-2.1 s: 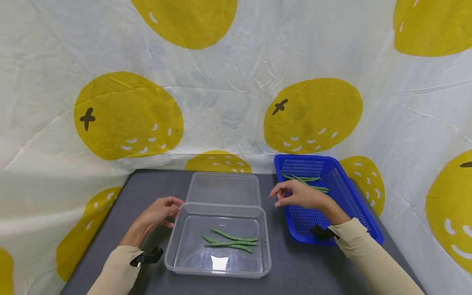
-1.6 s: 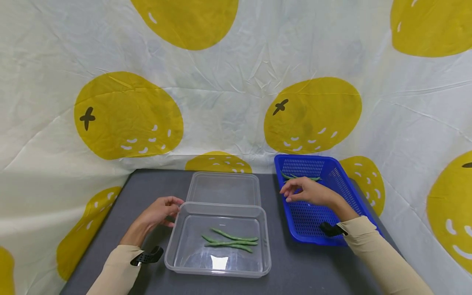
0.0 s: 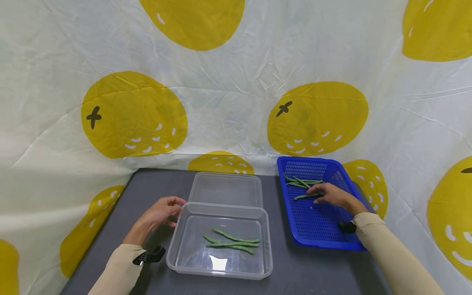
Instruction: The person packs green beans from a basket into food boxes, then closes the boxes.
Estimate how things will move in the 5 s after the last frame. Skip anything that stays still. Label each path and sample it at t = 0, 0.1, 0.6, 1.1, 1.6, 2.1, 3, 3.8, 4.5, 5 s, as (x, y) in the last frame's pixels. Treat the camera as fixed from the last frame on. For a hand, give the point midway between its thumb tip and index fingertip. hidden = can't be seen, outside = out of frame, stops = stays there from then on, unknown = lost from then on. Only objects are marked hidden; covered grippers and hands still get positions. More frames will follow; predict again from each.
green bean: (310, 195) (310, 196) (315, 200) (318, 205) (314, 203) (312, 201) (313, 202) (310, 197) (298, 198) (283, 202)
right hand: (316, 198) (316, 199) (320, 202) (323, 205) (321, 205) (318, 203) (321, 205) (316, 200) (304, 201) (289, 205)

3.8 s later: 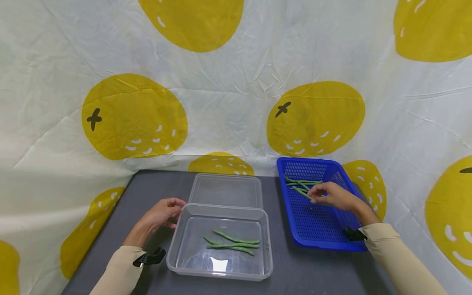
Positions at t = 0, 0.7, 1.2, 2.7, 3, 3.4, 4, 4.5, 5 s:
green bean: (309, 197) (297, 199) (282, 203) (244, 209) (231, 211) stops
right hand: (316, 200) (303, 201) (288, 206) (250, 216) (250, 210) (262, 207) (279, 197) (289, 195) (299, 192)

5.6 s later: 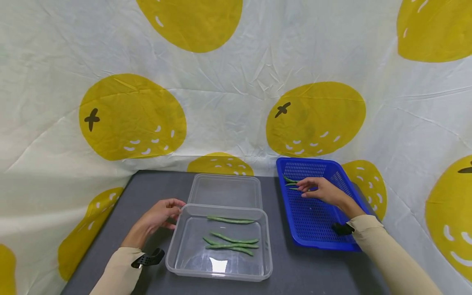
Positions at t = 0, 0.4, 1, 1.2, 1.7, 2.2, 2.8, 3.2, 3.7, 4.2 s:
green bean: hidden hidden hidden (313, 197) (313, 200) (309, 206) (308, 201) (307, 196) (307, 198) (304, 199)
right hand: (305, 191) (309, 191) (312, 193) (314, 193) (315, 196) (312, 204) (313, 202) (313, 197) (311, 199) (306, 199)

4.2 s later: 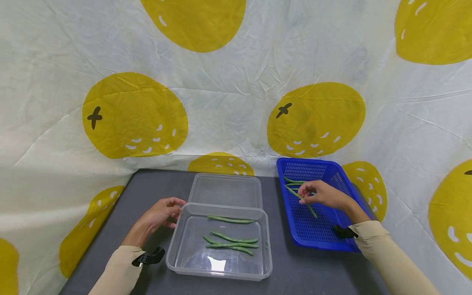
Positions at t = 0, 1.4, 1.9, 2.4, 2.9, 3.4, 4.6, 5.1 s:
green bean: (304, 200) (271, 209) (259, 212) (237, 231) stops
right hand: (306, 200) (273, 211) (261, 214) (252, 212) (267, 206) (282, 200) (304, 194) (312, 194)

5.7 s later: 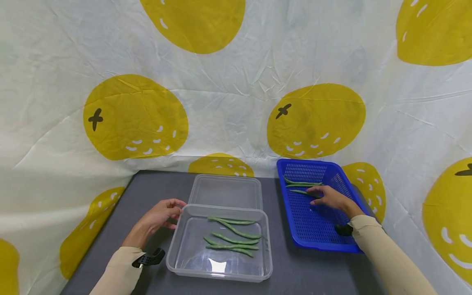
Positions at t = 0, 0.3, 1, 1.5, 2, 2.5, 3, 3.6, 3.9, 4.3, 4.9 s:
green bean: (310, 194) (311, 197) (313, 207) (313, 207) (314, 205) (311, 204) (304, 200) (290, 199) (284, 201) (274, 206) (261, 209)
right hand: (314, 198) (315, 200) (318, 208) (319, 209) (318, 208) (315, 205) (308, 200) (292, 201) (286, 203) (275, 207) (262, 211)

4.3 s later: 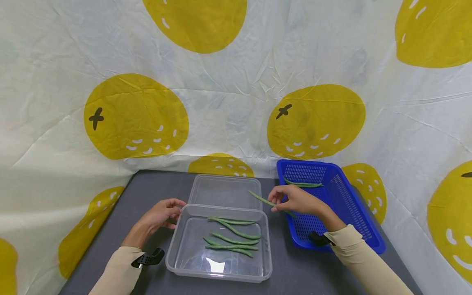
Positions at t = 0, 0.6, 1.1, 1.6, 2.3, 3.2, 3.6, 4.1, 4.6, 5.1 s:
green bean: (274, 206) (261, 209) (250, 213) (234, 233) stops
green bean: (304, 186) (304, 186) (304, 186) (304, 186) (304, 186) (304, 186) (304, 186) (304, 186) (300, 188) (301, 197)
right hand: (275, 207) (262, 211) (251, 215) (255, 210) (278, 198) (297, 190) (301, 188) (302, 188) (306, 190) (308, 199)

